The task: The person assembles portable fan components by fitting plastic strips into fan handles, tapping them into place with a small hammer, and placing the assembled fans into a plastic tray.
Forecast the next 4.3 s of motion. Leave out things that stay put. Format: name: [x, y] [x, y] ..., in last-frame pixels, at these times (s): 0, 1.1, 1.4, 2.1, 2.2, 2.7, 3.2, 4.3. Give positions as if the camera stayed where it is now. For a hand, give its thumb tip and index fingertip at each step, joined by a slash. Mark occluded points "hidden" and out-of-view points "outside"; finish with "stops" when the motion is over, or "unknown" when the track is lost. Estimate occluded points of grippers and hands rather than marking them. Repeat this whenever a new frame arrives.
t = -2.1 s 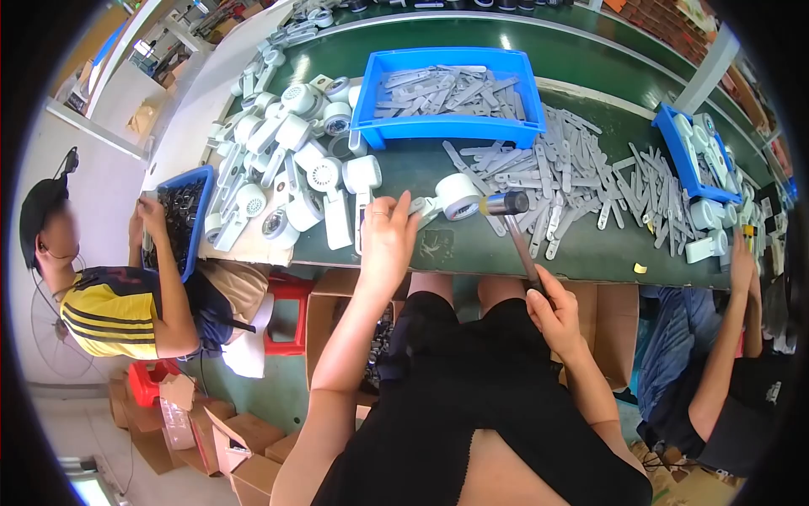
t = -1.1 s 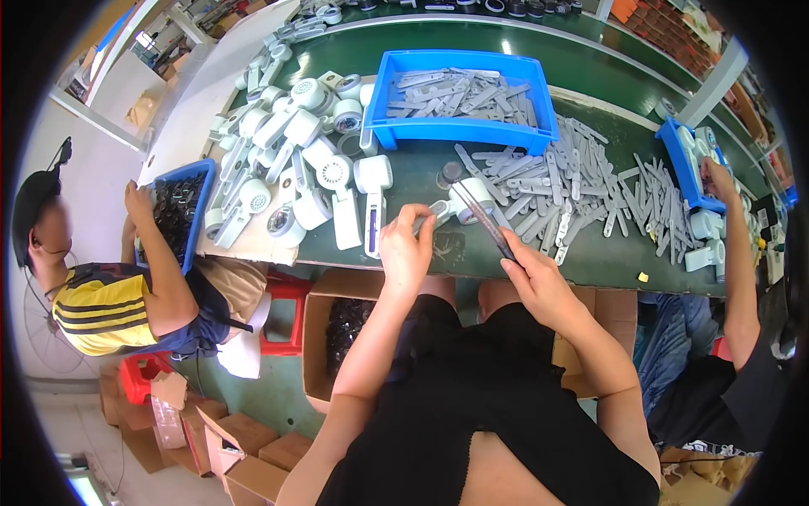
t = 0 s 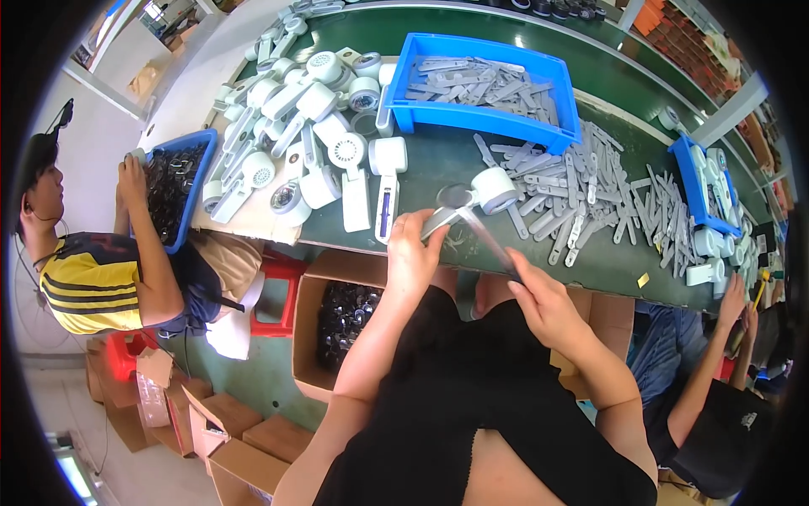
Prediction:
small hammer: [482, 233] [464, 246] [484, 231] [536, 214] [534, 213] [527, 218] [550, 251] [543, 239]
white handheld fan: [473, 200] [472, 200] [478, 198] [231, 114] [220, 117] hidden hidden hidden
white handheld fan: [388, 177] [388, 177] [388, 177] [388, 177] [388, 177] [388, 177] [468, 178] [464, 186]
left hand: [445, 228]/[430, 212] [444, 231]/[398, 197] [446, 232]/[413, 191] [226, 140]/[214, 128] [212, 144]/[202, 134] [344, 153]/[323, 144] [454, 203]/[470, 174] [429, 197]/[426, 175]
right hand: [514, 287]/[514, 247] [499, 295]/[495, 259] [512, 277]/[510, 243] [544, 280]/[544, 244] [542, 280]/[543, 245] [536, 281]/[538, 247] [555, 300]/[561, 275] [549, 298]/[553, 268]

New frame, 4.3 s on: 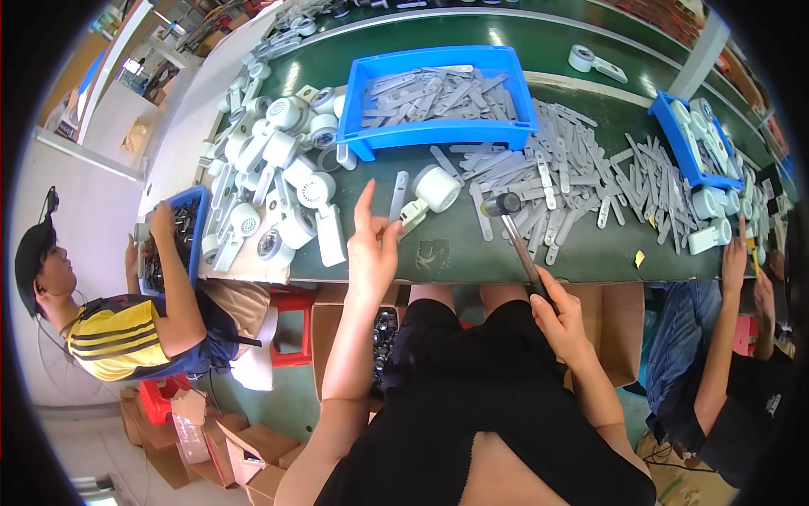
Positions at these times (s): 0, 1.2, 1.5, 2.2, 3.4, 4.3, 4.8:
small hammer: [518, 239] [457, 227] [450, 226] [450, 223] [401, 266] [485, 242] [528, 235]
white handheld fan: [422, 205] [423, 204] [424, 205] [427, 207] [424, 211] [391, 202] [370, 205]
gray plastic strip: [399, 196] [408, 215] [408, 215] [404, 224] [403, 229] hidden hidden
left hand: [394, 221]/[388, 200] [399, 230]/[397, 210] [399, 228]/[401, 209] [402, 229]/[406, 218] [404, 244]/[356, 215] [368, 233]/[381, 224] [476, 227]/[485, 214]
right hand: [533, 299]/[534, 267] [486, 276]/[482, 241] [484, 270]/[478, 236] [490, 262]/[479, 229] [448, 301]/[435, 268] [513, 294]/[509, 259] [544, 295]/[543, 260]

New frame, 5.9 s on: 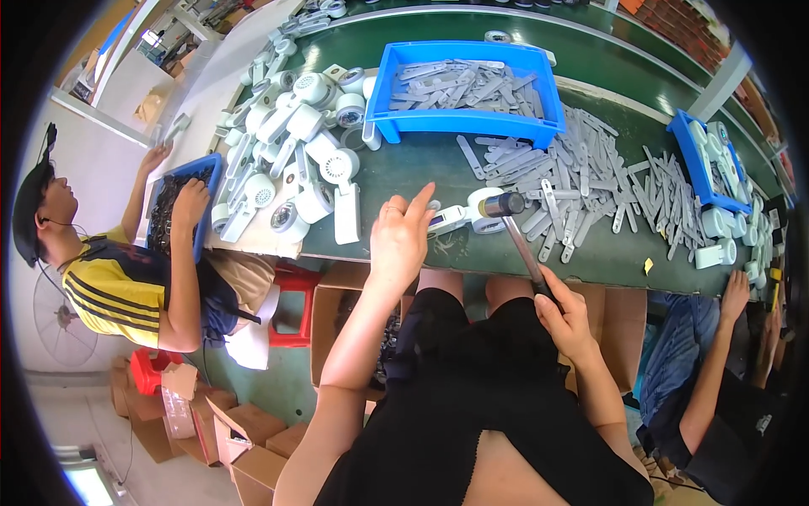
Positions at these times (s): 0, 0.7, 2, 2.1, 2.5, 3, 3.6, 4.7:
small hammer: [520, 239] [513, 243] [495, 234] [495, 234] [495, 234] [500, 218] [494, 221] [476, 241]
gray plastic strip: [431, 209] [449, 215] [450, 220] [450, 220] [451, 219] [449, 219] [448, 219] [431, 230]
left hand: [429, 218]/[429, 190] [443, 222]/[442, 214] [447, 222]/[443, 216] [446, 222]/[442, 216] [449, 222]/[444, 214] [449, 223]/[445, 217] [450, 221]/[447, 214] [441, 238]/[427, 224]
right hand: [538, 299]/[537, 266] [533, 302]/[532, 269] [520, 284]/[520, 251] [520, 283]/[521, 250] [520, 283]/[521, 250] [524, 277]/[524, 241] [527, 271]/[525, 237] [505, 294]/[503, 255]

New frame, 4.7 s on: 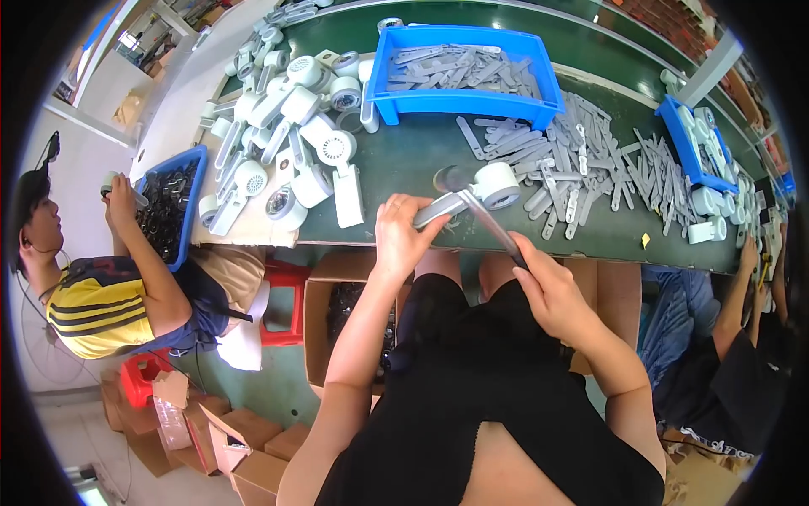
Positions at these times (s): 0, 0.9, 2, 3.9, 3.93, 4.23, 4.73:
small hammer: [485, 219] [444, 245] [504, 217] [595, 217] [596, 215] [601, 225] [577, 215]
white handheld fan: [473, 196] [474, 194] [442, 171] hidden hidden hidden hidden
white handheld fan: hidden hidden hidden [480, 75] [480, 69] [410, 118] [440, 136]
gray plastic strip: [440, 209] [445, 206] [417, 182] hidden hidden hidden hidden
left hand: [445, 220]/[430, 206] [441, 225]/[427, 208] [401, 200]/[402, 173] [482, 87]/[495, 70] [477, 81]/[487, 62] [384, 160]/[420, 136] [427, 174]/[449, 164]
right hand: [517, 272]/[514, 232] [495, 286]/[485, 250] [531, 274]/[529, 240] [595, 270]/[596, 245] [596, 271]/[597, 246] [592, 276]/[594, 248] [573, 273]/[574, 243]

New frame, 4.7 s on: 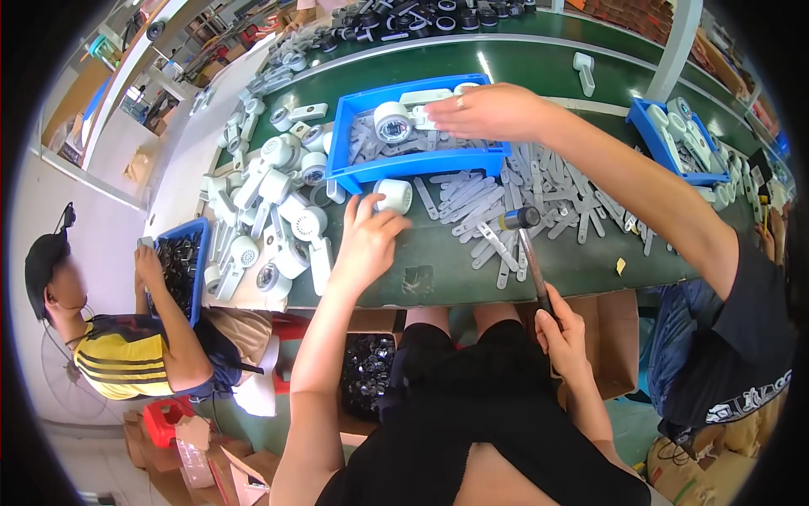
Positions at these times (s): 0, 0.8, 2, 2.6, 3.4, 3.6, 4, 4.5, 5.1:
small hammer: [530, 253] [511, 252] [480, 269] [414, 254] [391, 280] [400, 279] [377, 296] [383, 288] [403, 285]
white handheld fan: [387, 202] [369, 203] [392, 243] [395, 241] [394, 243] [396, 244] [397, 242] [399, 236] [394, 243]
gray plastic strip: [426, 199] [418, 225] [373, 255] [371, 258] [364, 271] [365, 273] [372, 264] stops
left hand: [378, 242]/[397, 229] [413, 220]/[418, 214] [370, 266]/[369, 250] [371, 263]/[370, 256] [376, 277]/[358, 267] [378, 277]/[362, 267] [375, 281]/[334, 256] [373, 281]/[332, 257] [369, 280]/[361, 261]
right hand: [531, 312]/[531, 281] [524, 313]/[524, 282] [502, 326]/[499, 293] [453, 293]/[443, 261] [443, 313]/[426, 282] [443, 312]/[428, 282] [424, 328]/[409, 298] [424, 324]/[410, 293] [450, 318]/[440, 287]

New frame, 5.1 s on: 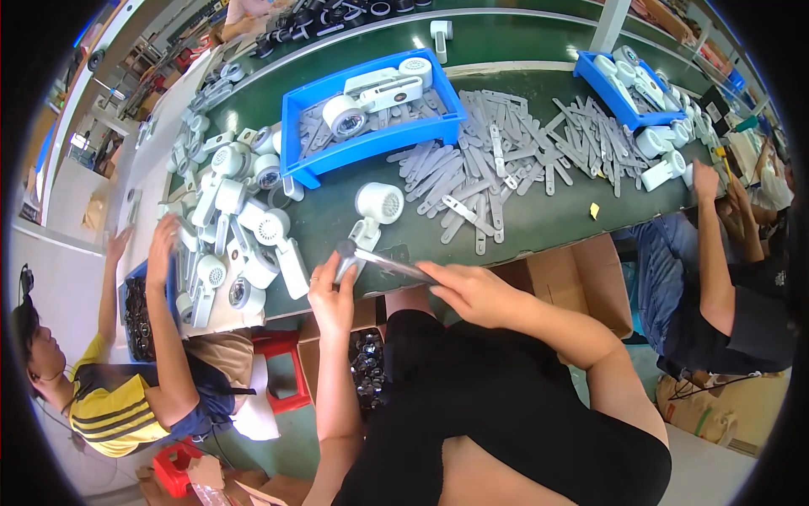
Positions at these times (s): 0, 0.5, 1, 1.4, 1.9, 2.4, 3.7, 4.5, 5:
small hammer: [386, 263] [515, 235] [504, 232] [477, 236] [461, 250] [448, 258] [379, 229] [373, 265] [354, 288]
white handheld fan: [369, 224] [344, 226] [344, 226] [344, 226] [360, 235] [362, 234] stops
gray plastic strip: [453, 228] [453, 228] [420, 229] [316, 244] [345, 252] [347, 245] [343, 250] [342, 267] [345, 257]
left hand: [349, 266]/[337, 248] [326, 248]/[314, 241] [416, 240]/[409, 233] [323, 249]/[314, 238] [352, 260]/[337, 242] [348, 251]/[337, 236] [351, 253]/[347, 250] [353, 269]/[332, 260] [357, 272]/[313, 259]
right hand: [440, 290]/[424, 260] [549, 278]/[541, 250] [536, 275]/[528, 246] [513, 278]/[503, 249] [501, 288]/[489, 258] [492, 294]/[477, 265] [432, 256]/[412, 229] [426, 293]/[405, 265] [413, 314]/[390, 289]

